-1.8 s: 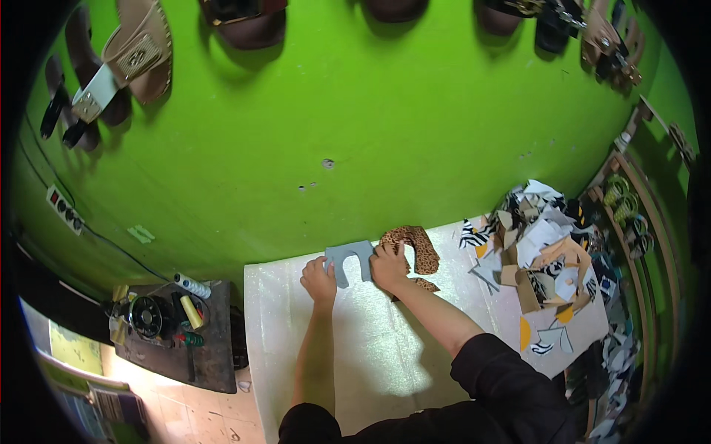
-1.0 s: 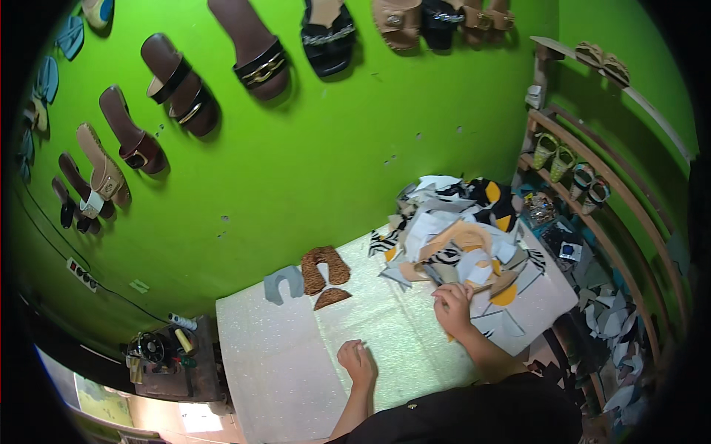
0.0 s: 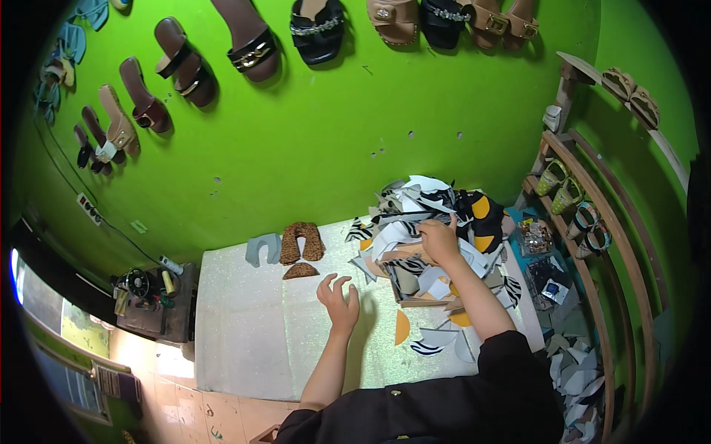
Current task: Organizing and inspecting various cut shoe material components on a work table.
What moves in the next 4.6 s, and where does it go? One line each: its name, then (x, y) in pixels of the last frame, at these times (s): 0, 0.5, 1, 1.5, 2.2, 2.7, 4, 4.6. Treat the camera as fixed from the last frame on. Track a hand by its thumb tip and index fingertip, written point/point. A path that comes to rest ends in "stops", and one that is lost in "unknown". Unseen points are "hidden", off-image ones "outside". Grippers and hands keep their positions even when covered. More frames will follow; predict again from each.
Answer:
grey U-shaped shoe piece: hidden hidden (432, 278) (443, 293) (438, 316) (402, 358) (265, 253) (266, 243)
left hand: (353, 289)/(349, 281) (410, 287)/(402, 257) (408, 292)/(407, 267) (421, 302)/(420, 301) (422, 333)/(424, 329) (398, 365)/(390, 343) (261, 261)/(253, 254) (264, 255)/(259, 249)
right hand: (425, 233)/(419, 231) (433, 235)/(427, 225) (449, 300)/(467, 279) (470, 275)/(468, 273) (443, 315)/(448, 294) (415, 352)/(397, 343) (287, 248)/(285, 247) (281, 249)/(282, 241)

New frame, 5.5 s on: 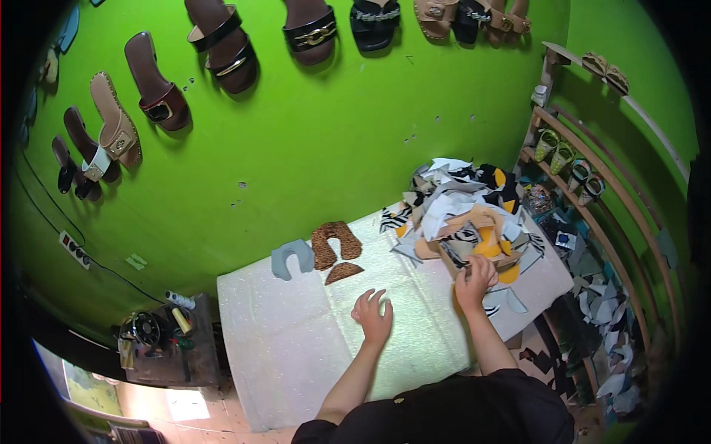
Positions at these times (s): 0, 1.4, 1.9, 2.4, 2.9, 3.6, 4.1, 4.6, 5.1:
grey U-shaped shoe piece: hidden hidden hidden hidden (492, 223) (494, 215) (476, 235) (457, 287) (411, 322)
left hand: (390, 304)/(385, 293) (493, 242)/(493, 220) (477, 260)/(478, 254) (479, 269)/(480, 259) (485, 234)/(479, 213) (501, 193)/(505, 184) (457, 232)/(454, 230) (446, 283)/(444, 275) (408, 316)/(408, 303)
right hand: (461, 272)/(465, 259) (488, 264)/(482, 262) (508, 238)/(510, 228) (486, 225)/(486, 221) (505, 228)/(503, 227) (525, 207)/(525, 203) (505, 249)/(513, 231) (477, 259)/(472, 238) (480, 251)/(485, 239)

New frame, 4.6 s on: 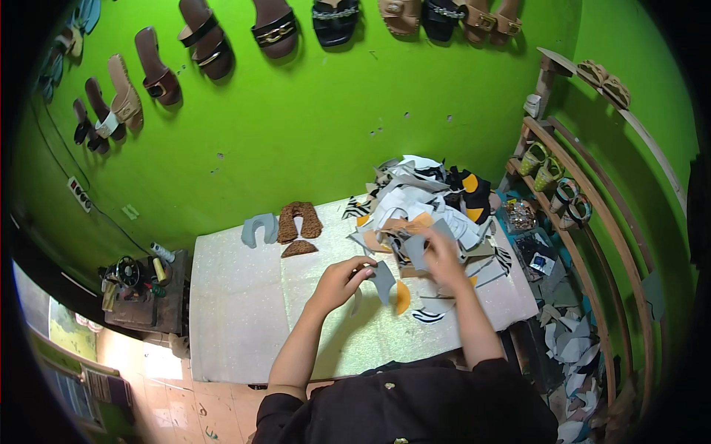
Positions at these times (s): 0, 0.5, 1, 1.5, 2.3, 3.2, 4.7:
grey U-shaped shoe piece: (382, 280) (325, 302) (275, 309) (296, 326) (307, 320) (311, 318) (262, 244)
grey U-shaped shoe piece: (422, 244) (417, 234) (283, 309) (302, 326) (312, 320) (315, 318) (265, 245)
left hand: (369, 273)/(372, 265) (325, 294)/(329, 284) (273, 303)/(269, 289) (284, 327)/(280, 327) (294, 328)/(294, 328) (302, 325)/(293, 311) (253, 256)/(246, 247)
right hand: (419, 260)/(419, 238) (419, 250)/(426, 239) (277, 299)/(271, 298) (307, 324)/(308, 320) (325, 323)/(328, 317) (332, 320)/(338, 312) (280, 247)/(287, 241)

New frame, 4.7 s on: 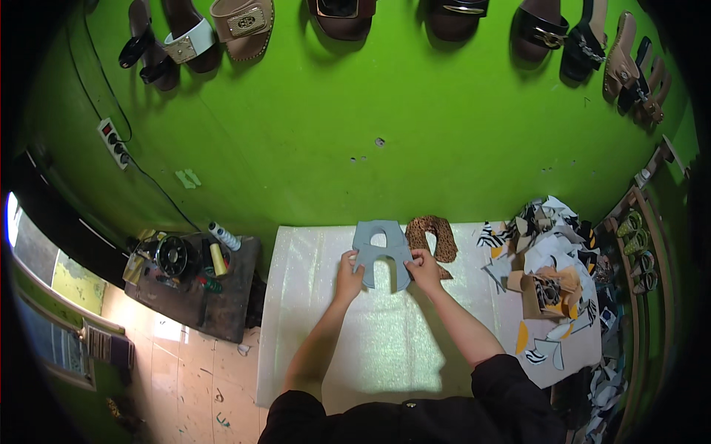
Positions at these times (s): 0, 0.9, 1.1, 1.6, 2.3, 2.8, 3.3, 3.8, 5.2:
grey U-shaped shoe piece: (384, 256) (381, 230) stops
grey U-shaped shoe piece: (384, 256) (381, 231) hidden hidden hidden hidden hidden hidden hidden
left hand: (365, 266)/(357, 254) (365, 246)/(360, 232) (372, 267)/(364, 250) (449, 318)/(442, 296) (557, 321)/(569, 300) (562, 302)/(569, 283) (558, 306)/(565, 287) (559, 305)/(564, 286) (561, 308)/(572, 303)
right hand: (406, 264)/(413, 257) (393, 248)/(396, 233) (416, 274)/(418, 260) (567, 299)/(580, 294) (575, 284)/(580, 274) (564, 305)/(563, 305) (580, 291)/(582, 287) (564, 312)/(563, 308) (567, 311)/(567, 307)

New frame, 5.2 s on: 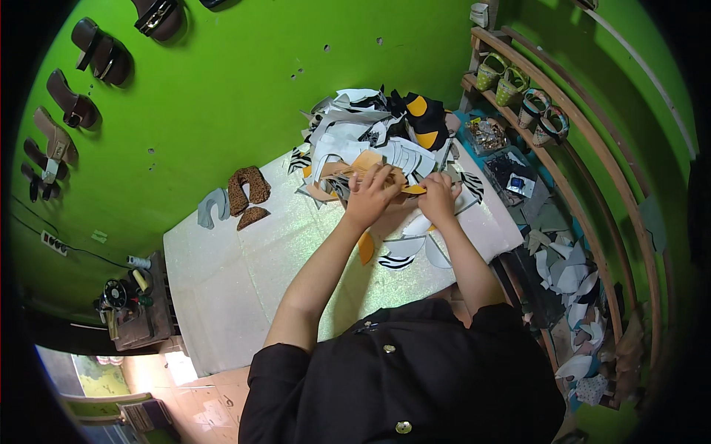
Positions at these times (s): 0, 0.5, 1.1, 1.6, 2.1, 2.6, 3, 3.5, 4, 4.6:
grey U-shaped shoe piece: hidden hidden (407, 202) (410, 213) (399, 237) (395, 228) (397, 260) (339, 267) (258, 270) (210, 231)
yellow curved shoe piece: (409, 189) (390, 186) (389, 190) (393, 188) (377, 188) stops
left hand: (393, 196)/(402, 185) (376, 185)/(375, 179) (381, 205)/(382, 194) (393, 214)/(398, 195) (385, 259)/(396, 249) (388, 248)/(378, 220) (394, 279)/(390, 228) (335, 278)/(343, 279) (249, 281)/(255, 283) (207, 246)/(209, 246)
right hand: (423, 194)/(421, 191) (416, 203)/(417, 200) (411, 214)/(411, 213) (413, 226)/(411, 226) (400, 224)/(394, 227) (414, 240)/(413, 239) (411, 271)/(408, 266) (363, 272)/(361, 262) (292, 267)/(289, 251) (233, 227)/(228, 223)

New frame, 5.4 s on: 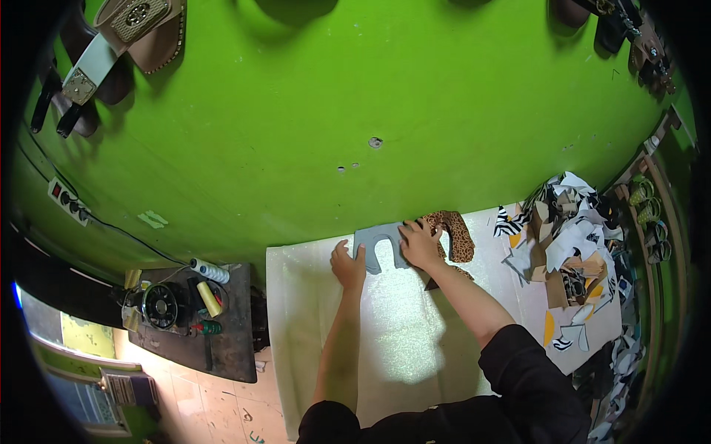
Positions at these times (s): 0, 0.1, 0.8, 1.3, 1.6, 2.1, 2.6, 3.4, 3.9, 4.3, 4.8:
bunch of white cut pieces: (577, 239) (577, 239) (577, 239) (574, 238) (561, 231) (569, 234) (566, 244) (562, 249) (571, 243) stops
left hand: (364, 249)/(350, 248) (373, 250)/(353, 242) (417, 305)/(393, 285) (472, 312)/(468, 292) (522, 302)/(521, 283) (558, 245)/(544, 215) (548, 255)/(549, 240) (542, 255)/(534, 236) (575, 273)/(565, 252) (568, 266)/(560, 245) (565, 269)/(555, 254)
right hand: (403, 242)/(400, 232) (400, 249)/(399, 233) (439, 301)/(439, 284) (559, 249)/(557, 232) (576, 234)/(569, 225) (584, 239)/(580, 225) (582, 247)/(580, 237) (576, 252)/(575, 247) (578, 252)/(579, 236) (583, 251)/(583, 235) (583, 252)/(588, 233)

